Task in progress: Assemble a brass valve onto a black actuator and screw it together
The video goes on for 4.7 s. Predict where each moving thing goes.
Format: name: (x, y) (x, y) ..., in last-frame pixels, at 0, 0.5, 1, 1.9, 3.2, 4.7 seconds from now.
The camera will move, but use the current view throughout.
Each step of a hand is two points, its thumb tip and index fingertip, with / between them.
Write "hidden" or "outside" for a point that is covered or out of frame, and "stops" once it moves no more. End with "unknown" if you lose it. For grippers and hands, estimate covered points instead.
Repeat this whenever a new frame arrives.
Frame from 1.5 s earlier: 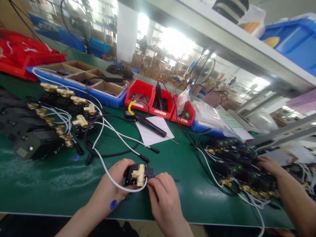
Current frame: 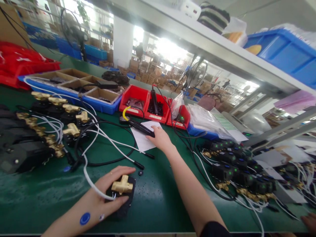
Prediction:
electric screwdriver with yellow tape: (142, 129) (153, 129) (159, 154) hidden hidden hidden
black tweezers: (165, 176) (172, 170) hidden hidden hidden hidden
round blue sticker: (85, 219) outside outside (85, 233) (80, 225) (79, 226)
left hand: (123, 194)/(130, 172) (124, 211)/(125, 178) (123, 211)/(123, 179) (128, 214)/(128, 180) (122, 216)/(126, 177) (121, 215)/(126, 177)
right hand: (148, 135)/(151, 129) (146, 132)/(148, 126) (171, 124)/(151, 132) (234, 151)/(160, 155) (223, 142)/(149, 161) (241, 164)/(163, 169)

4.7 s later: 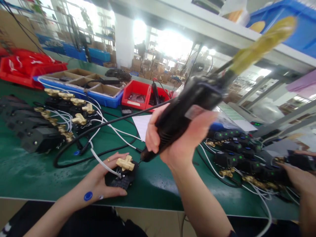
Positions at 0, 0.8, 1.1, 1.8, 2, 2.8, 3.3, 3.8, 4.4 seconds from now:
black actuator with brass valve: (123, 172) (126, 175) (125, 175) (124, 175) (124, 179) (126, 177) (124, 179) (122, 179) (121, 178)
electric screwdriver with yellow tape: (180, 118) (180, 137) (171, 134) (197, 133) (187, 134) (181, 140) (174, 140) (169, 141) (184, 138)
round blue sticker: (88, 196) (94, 200) (93, 200) (80, 176) (93, 181) (87, 188) (79, 180) (83, 179) (100, 172)
left hand: (125, 191)/(128, 160) (131, 196)/(134, 164) (133, 195)/(134, 168) (122, 179)/(133, 153) (132, 175)/(141, 170) (130, 191)/(141, 167) (124, 179)/(137, 168) (124, 180)/(133, 178) (131, 177)/(133, 171)

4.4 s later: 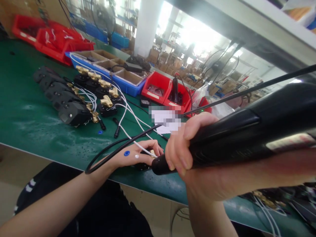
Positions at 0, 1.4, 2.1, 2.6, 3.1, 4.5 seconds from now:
black actuator with brass valve: (145, 163) (149, 162) (145, 157) (136, 149) (141, 149) (144, 159)
electric screwdriver with yellow tape: (235, 137) (252, 144) (178, 113) (181, 109) stops
small black knob: (158, 150) (158, 150) (158, 150) (158, 150) (158, 150) (155, 156)
round blue sticker: (127, 153) (127, 155) (125, 180) hidden hidden (110, 179)
left hand: (156, 164)/(156, 159) (160, 163)/(158, 160) (152, 161)/(149, 151) (136, 140)/(141, 142) (142, 144)/(145, 151) (145, 170)/(148, 148)

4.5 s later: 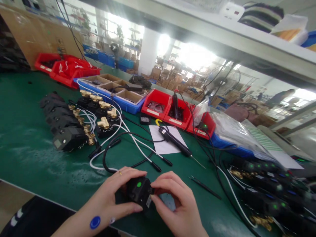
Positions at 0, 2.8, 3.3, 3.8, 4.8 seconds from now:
black actuator with brass valve: (139, 191) hidden hidden (138, 201) (139, 196)

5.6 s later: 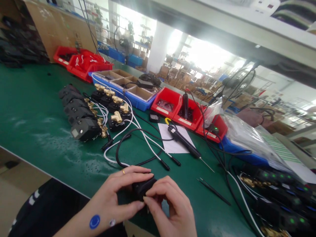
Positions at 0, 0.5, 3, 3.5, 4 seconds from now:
electric screwdriver with red tape: (186, 105) (186, 105) (218, 96) (219, 141) hidden
round blue sticker: (95, 222) (95, 214) hidden (105, 201) (102, 209)
right hand: (147, 196)/(146, 204) (146, 192)/(156, 184) (214, 86)/(213, 92) (228, 112)/(199, 122) unknown

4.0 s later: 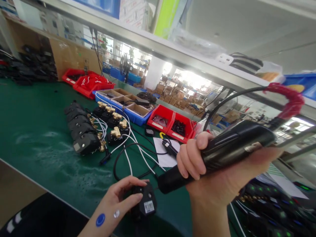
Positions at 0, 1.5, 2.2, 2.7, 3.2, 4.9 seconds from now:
black actuator with brass valve: (144, 202) (144, 201) (143, 205) (140, 213) (141, 206) (139, 226)
electric screwdriver with red tape: (215, 157) (180, 142) (187, 145) (198, 146) (183, 149) (186, 161)
round blue sticker: (101, 220) (107, 210) (101, 218) (97, 229) (93, 226) outside
left hand: (144, 191)/(145, 187) (143, 187)/(146, 177) (144, 197)/(149, 185) (138, 194)/(148, 191) (139, 195)/(144, 189) (136, 232)/(144, 204)
right hand: (291, 135)/(200, 150) (230, 121)/(165, 144) (242, 119)/(179, 141) (196, 131)/(192, 146) (180, 152)/(183, 149) outside/(152, 209)

